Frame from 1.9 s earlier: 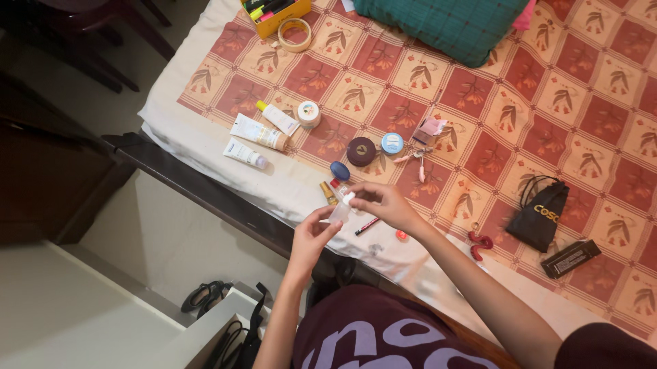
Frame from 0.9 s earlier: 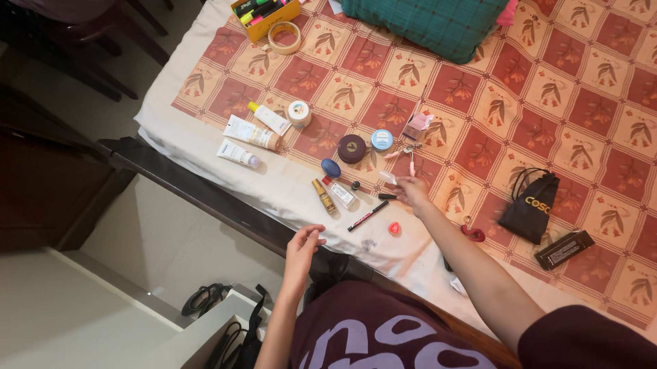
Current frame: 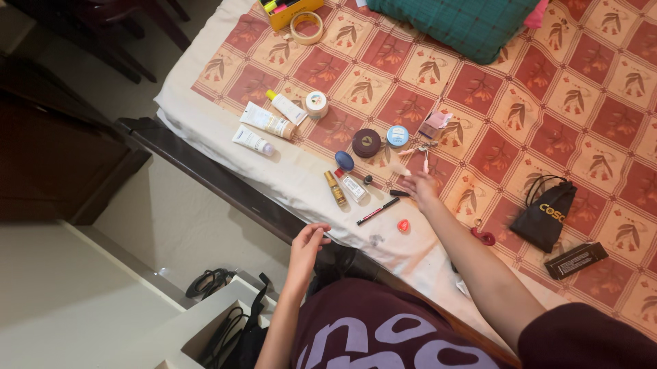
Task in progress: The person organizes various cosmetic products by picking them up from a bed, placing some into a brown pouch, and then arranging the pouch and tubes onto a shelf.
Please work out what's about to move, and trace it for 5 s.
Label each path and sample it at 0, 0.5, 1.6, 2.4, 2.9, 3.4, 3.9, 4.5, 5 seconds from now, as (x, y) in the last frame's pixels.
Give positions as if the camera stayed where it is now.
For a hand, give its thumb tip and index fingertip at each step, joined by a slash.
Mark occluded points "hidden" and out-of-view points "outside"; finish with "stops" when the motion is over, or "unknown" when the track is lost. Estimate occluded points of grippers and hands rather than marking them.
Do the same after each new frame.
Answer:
small clear bottle with white cap: (400, 170) (409, 160) stops
dark nail polish bottle: (368, 179) (367, 182) (352, 232) (342, 227) (341, 221) (349, 228) (388, 205) (379, 193) (378, 184)
black eyeliner pencil: (378, 211) (378, 211) (378, 211) (380, 217) (375, 218) (361, 227) (395, 204) (388, 184) (397, 197)
left hand: (320, 230)/(329, 227) (311, 237)/(320, 234) (343, 233)/(353, 235) (343, 230)/(342, 226) (347, 230)/(345, 221) (353, 239)/(351, 229) (344, 229)/(346, 224) (335, 233)/(341, 231) (327, 236)/(333, 234)
right hand: (410, 176)/(414, 170) (371, 186)/(366, 175) (357, 214)/(359, 224) (379, 212)/(384, 211) (378, 221)/(381, 210) (353, 229)/(351, 229) (385, 193)/(383, 197) (380, 190)/(386, 186) (426, 133)/(453, 111)

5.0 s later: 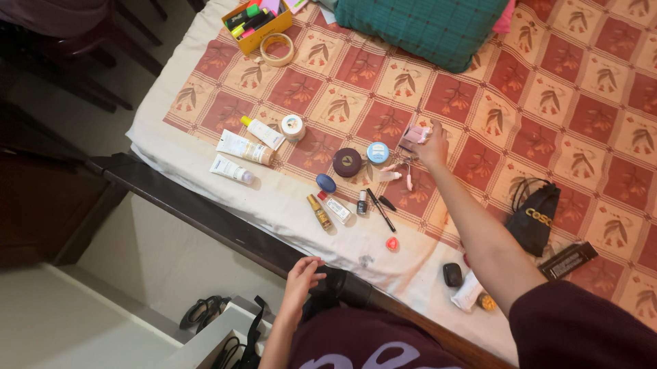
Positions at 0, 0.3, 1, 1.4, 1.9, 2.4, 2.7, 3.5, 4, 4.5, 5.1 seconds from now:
small pink carton: (415, 138) (413, 140) (297, 295) outside outside outside outside outside outside outside outside
left hand: (314, 263)/(321, 260) (308, 263)/(315, 260) (298, 300)/(302, 257) outside/(180, 329) outside outside outside unknown
right hand: (408, 145)/(433, 121) (408, 145)/(419, 131) (325, 283)/(287, 253) (198, 352)/outside outside outside outside unknown

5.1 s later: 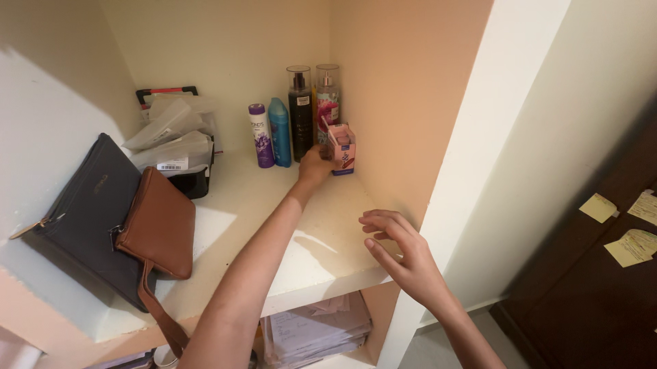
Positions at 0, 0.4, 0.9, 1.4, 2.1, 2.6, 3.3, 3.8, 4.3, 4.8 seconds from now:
left hand: (341, 163)/(329, 150) (342, 166)/(331, 151) (345, 167)/(335, 152) (350, 168)/(337, 153) outside outside outside outside outside outside
right hand: (367, 240)/(362, 222) (371, 242)/(365, 224) (372, 246)/(365, 230) (374, 246)/(368, 230) outside outside outside outside outside outside

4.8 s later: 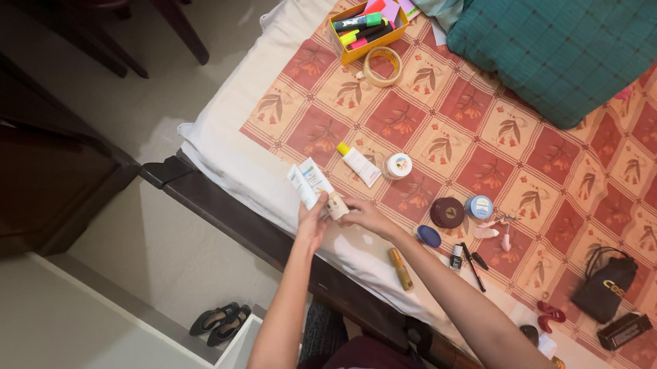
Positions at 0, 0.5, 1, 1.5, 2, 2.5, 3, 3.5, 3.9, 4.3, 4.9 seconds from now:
white Dermdoc tube with lilac cap: (303, 188) (262, 237) outside outside hidden hidden hidden hidden hidden hidden hidden
white and beige Mamaearth tube: (323, 189) (295, 234) outside outside hidden hidden hidden hidden hidden hidden hidden
white tube with yellow cap: (360, 165) (356, 164) (221, 292) hidden hidden hidden hidden hidden hidden hidden hidden
left hand: (325, 194)/(318, 187) (293, 240)/(282, 230) outside outside outside unknown
right hand: (343, 220)/(336, 209) (359, 179)/(360, 149) (251, 301)/(213, 250) unknown

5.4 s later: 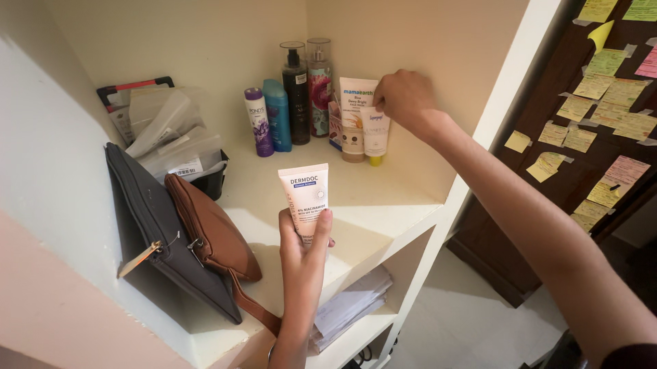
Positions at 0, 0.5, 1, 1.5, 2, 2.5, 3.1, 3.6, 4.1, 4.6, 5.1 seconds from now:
white Dermdoc tube with lilac cap: (307, 201) (310, 203) (351, 178) (388, 143) (391, 143) (382, 142) (386, 144) (381, 141) (385, 141) (409, 165) (427, 236)
white tube with yellow cap: (376, 134) (374, 138) (387, 143) (387, 143) (387, 143) (387, 143) (377, 133) (370, 136) (351, 134) (355, 143) (360, 154)
left hand: (326, 213)/(316, 215) (328, 214)/(318, 214) (363, 197)/(349, 191) (343, 124)/(334, 122) (344, 155)/(330, 148) (348, 158)/(332, 149) (358, 154)/(343, 148) (356, 148)/(355, 143) (370, 174)/(357, 170) (381, 159)/(380, 143) (438, 215)/(437, 184)
right hand: (385, 104)/(378, 103) (386, 105)/(377, 104) (370, 155)/(354, 138) (396, 116)/(392, 110) (407, 123)/(390, 106) (388, 112)/(383, 102) (397, 116)/(381, 104) (386, 115)/(369, 100) (387, 122)/(389, 118) (447, 173)/(434, 168) (412, 241)/(401, 219)

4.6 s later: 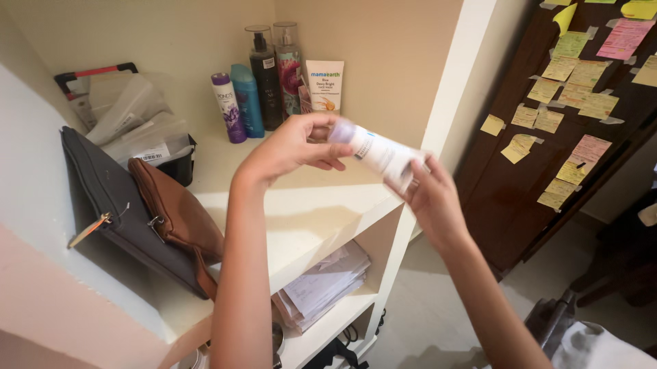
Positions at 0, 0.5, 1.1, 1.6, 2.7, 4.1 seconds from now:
white Dermdoc tube with lilac cap: (378, 154) (390, 228) (387, 232) (359, 134) (335, 132) (330, 134)
white tube with yellow cap: (318, 131) (319, 143) (319, 143) (319, 143) (301, 138) (312, 119)
left hand: (347, 148)/(349, 131) (401, 206)/(401, 174) (396, 208)/(397, 183) (308, 81)/(298, 93) (316, 138)/(297, 102) (318, 140)/(313, 139)
right hand: (416, 162)/(403, 157) (378, 232)/(369, 209) (374, 236)/(368, 217) (365, 157)/(363, 126) (343, 118)/(332, 103) (325, 115)/(339, 108)

